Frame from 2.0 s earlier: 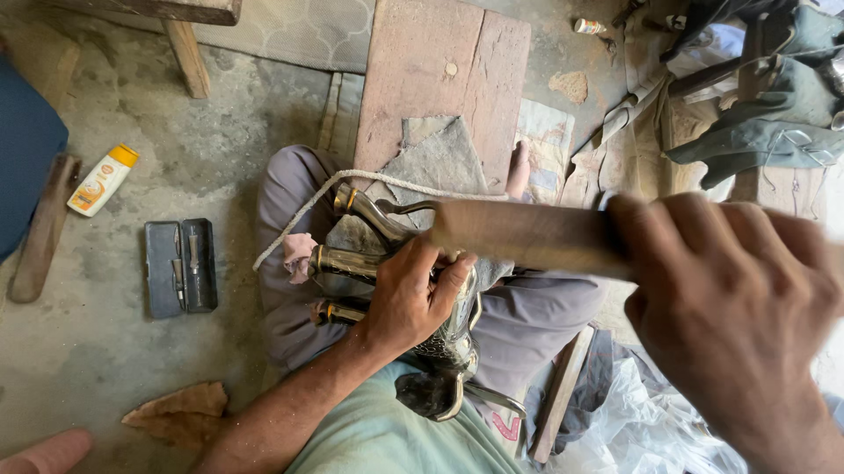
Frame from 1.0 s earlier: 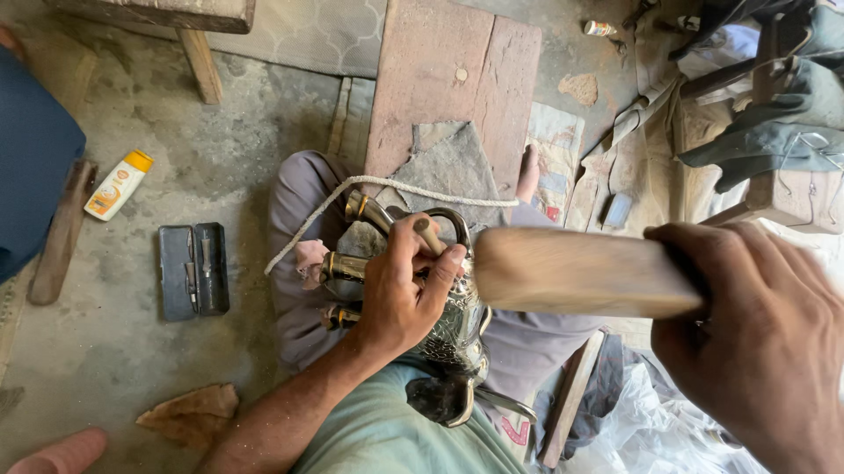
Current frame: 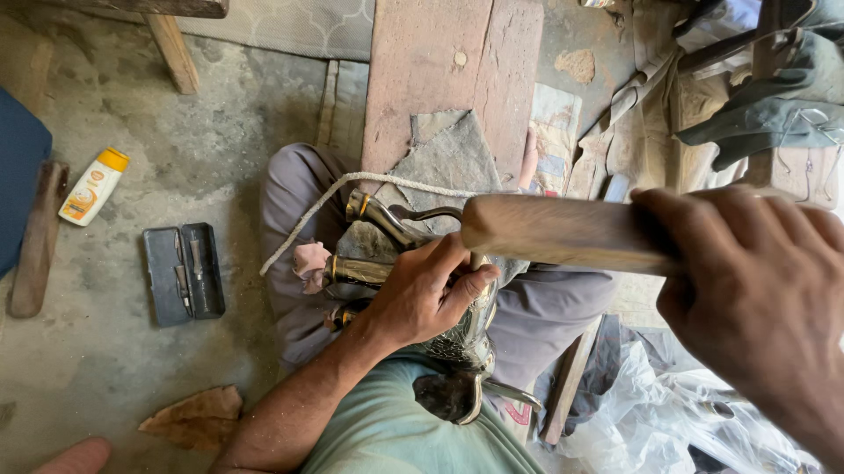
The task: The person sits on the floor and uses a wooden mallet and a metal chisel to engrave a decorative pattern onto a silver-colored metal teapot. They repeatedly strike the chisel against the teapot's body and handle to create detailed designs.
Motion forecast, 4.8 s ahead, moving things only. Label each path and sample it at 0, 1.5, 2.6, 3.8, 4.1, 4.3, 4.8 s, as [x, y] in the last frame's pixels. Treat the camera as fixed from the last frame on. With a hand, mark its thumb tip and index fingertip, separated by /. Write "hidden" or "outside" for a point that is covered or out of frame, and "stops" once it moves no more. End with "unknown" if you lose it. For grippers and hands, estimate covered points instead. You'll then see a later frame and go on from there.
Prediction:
wooden mallet stick: [587, 234] [587, 253] [592, 261] [596, 242] [623, 189] [600, 217] [593, 236]
small metal chisel: [476, 262] [470, 267] [452, 247] [474, 266] [476, 258] [479, 258] [479, 265]
left hand: [495, 275]/[478, 259] [497, 281]/[490, 251] [472, 257]/[463, 244] [492, 284]/[485, 254] [495, 281]/[488, 248] [494, 282]/[489, 246] [497, 286]/[486, 260]
right hand: [680, 262]/[660, 201] [672, 283]/[660, 222] [675, 292]/[660, 229] [690, 258]/[652, 184] [666, 275]/[677, 180] [676, 261]/[655, 187] [654, 255]/[657, 193]

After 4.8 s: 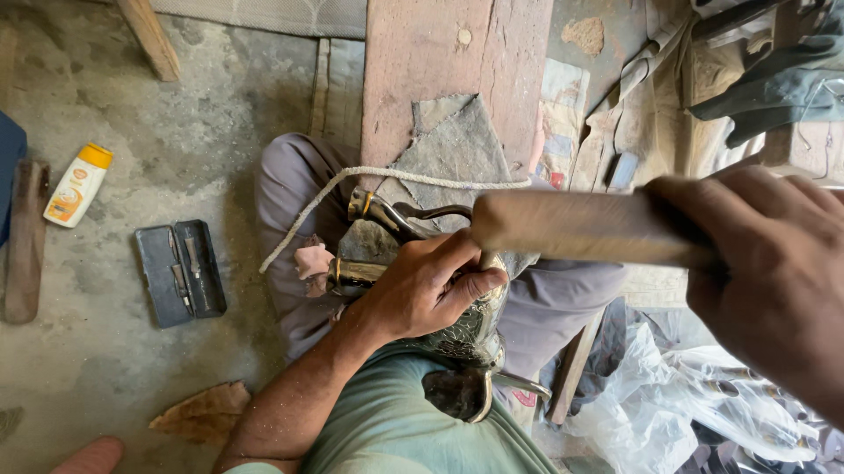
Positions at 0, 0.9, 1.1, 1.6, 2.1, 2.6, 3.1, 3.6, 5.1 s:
wooden mallet stick: [607, 228] [600, 228] [600, 229] [605, 235] [661, 126] [615, 180] [672, 156] [615, 219] [770, 105]
small metal chisel: [485, 261] [486, 262] [485, 259] [483, 256] [477, 244] [484, 248] [487, 247] [489, 259] [486, 238]
left hand: [504, 282]/[492, 255] [506, 287]/[492, 261] [499, 286]/[484, 262] [500, 279]/[482, 259] [495, 268]/[482, 246] [499, 274]/[491, 235] [501, 274]/[497, 236] [504, 285]/[502, 247] [498, 268]/[489, 243]
right hand: [672, 247]/[679, 182] [683, 249]/[680, 193] [690, 250]/[680, 195] [694, 250]/[663, 209] [655, 229]/[693, 149] [655, 235]/[663, 158] [683, 215]/[704, 168] [691, 229]/[673, 195] [694, 209]/[702, 199]

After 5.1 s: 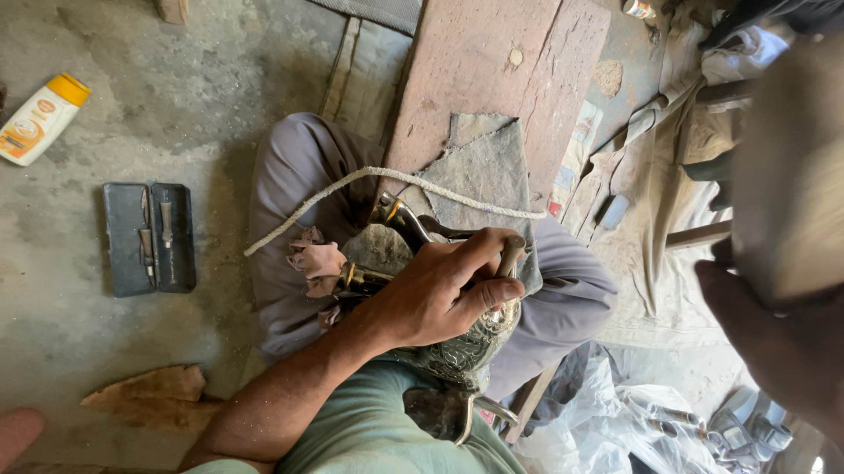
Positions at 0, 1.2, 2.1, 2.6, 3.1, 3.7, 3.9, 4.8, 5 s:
wooden mallet stick: [791, 184] [527, 355] stops
small metal chisel: [508, 259] [524, 397] hidden hidden [543, 264] [515, 293] [506, 302] [499, 307] [506, 300]
engraved silver metal teapot figure: [455, 345] [455, 345] [454, 341] [435, 336] stops
gray sharpening stone: [613, 212] [613, 212] [598, 222] [610, 254] [507, 266] stops
left hand: [517, 293]/[508, 265] [527, 444]/[561, 456] [487, 267]/[485, 248] [511, 223]/[522, 187] [488, 250]/[519, 250] [474, 264]/[521, 238] [477, 274]/[523, 248] [482, 270]/[521, 242] [480, 273]/[518, 241]
right hand: [705, 267]/[712, 259] [538, 406]/[518, 385] [583, 225]/[607, 237] [595, 266]/[604, 262] [492, 274]/[532, 245] [536, 274]/[547, 236] [506, 325]/[515, 302] [507, 324]/[513, 308] [513, 306]/[519, 292]

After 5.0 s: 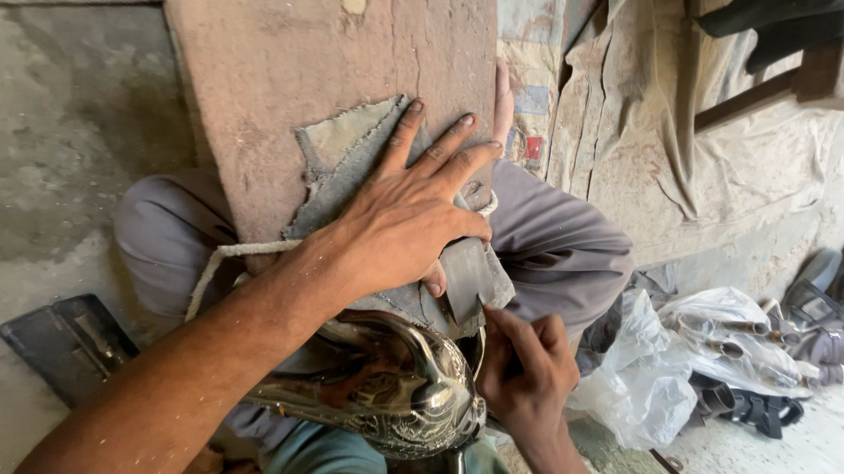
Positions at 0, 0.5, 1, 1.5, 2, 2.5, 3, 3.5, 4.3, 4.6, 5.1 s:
small metal chisel: [484, 311] [486, 273] [487, 321] [481, 294] [487, 274] [491, 316] [492, 315] [485, 275] [489, 265] [492, 319] [482, 285]
gray sharpening stone: [466, 276] [464, 278] [461, 288] [450, 294] [457, 295] [461, 292] [465, 295] [459, 289] [461, 286] [465, 297] [462, 287]
left hand: [438, 290]/[482, 231] [440, 288]/[481, 234] [445, 282]/[482, 232] [441, 288]/[478, 237] [449, 284]/[486, 238] [447, 289]/[486, 236] [446, 289]/[489, 234] [450, 285]/[487, 237] [448, 286]/[490, 233] [447, 290]/[489, 234] [456, 266]/[484, 238]
right hand: [498, 313]/[498, 299] [496, 310]/[494, 291] [501, 313]/[501, 295] [494, 309]/[486, 293] [503, 300]/[503, 295] [501, 316]/[503, 312] [504, 314]/[505, 311] [496, 297]/[499, 291] [498, 289]/[504, 288] [506, 319]/[509, 318] [492, 301]/[496, 298]

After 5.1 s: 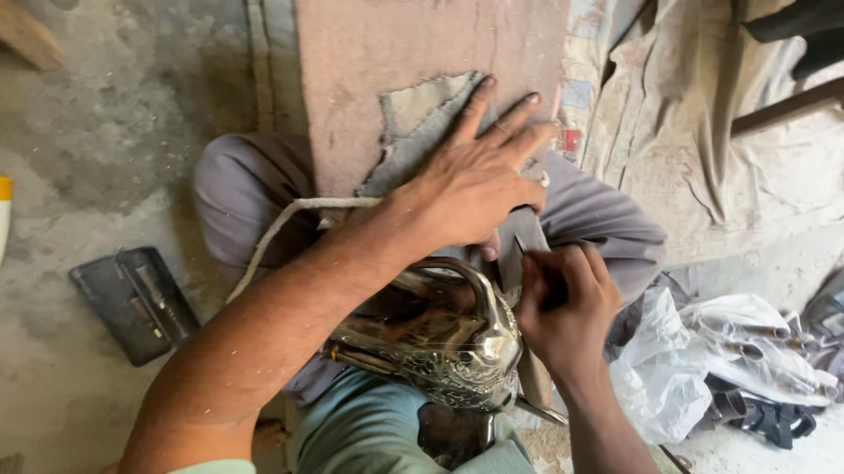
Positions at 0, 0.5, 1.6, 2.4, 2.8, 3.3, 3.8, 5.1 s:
small metal chisel: [524, 252] [525, 251] [541, 316] [535, 292] [533, 284] [534, 240] [539, 287] [535, 276]
gray sharpening stone: [520, 241] [521, 240] [524, 250] [526, 251] [527, 251] [532, 227] [532, 247] [533, 244]
left hand: [498, 235]/[526, 209] [506, 227]/[529, 204] [513, 213]/[515, 209] [514, 204]/[521, 211] [518, 215]/[525, 216] [520, 219]/[532, 206] [521, 216]/[535, 209] [526, 202]/[527, 214]
right hand: [531, 267]/[537, 264] [535, 266]/[539, 266] [531, 309]/[541, 285] [533, 278]/[536, 262] [531, 280]/[534, 268] [542, 276]/[545, 261] [546, 281]/[546, 268] [537, 280]/[533, 265]

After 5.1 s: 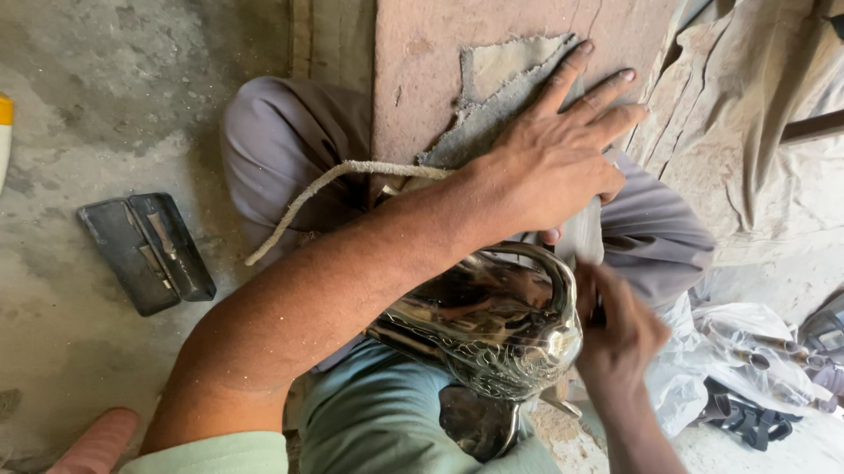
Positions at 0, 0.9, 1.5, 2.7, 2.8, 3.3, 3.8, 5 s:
small metal chisel: [580, 267] [572, 290] [576, 281] [578, 240] [580, 238] [575, 277] [573, 268] [576, 270]
left hand: [581, 188]/[579, 202] [563, 208]/[582, 199] [564, 200]/[586, 195] [578, 185]/[579, 188] [571, 192]/[578, 189] [570, 188]/[575, 186] [592, 181]/[582, 185] [572, 193]/[575, 185]
right hand: [581, 272]/[579, 256] [564, 310]/[582, 283] [581, 293]/[587, 277] [582, 264]/[589, 252] [586, 268]/[593, 258] [583, 275]/[588, 262] stops

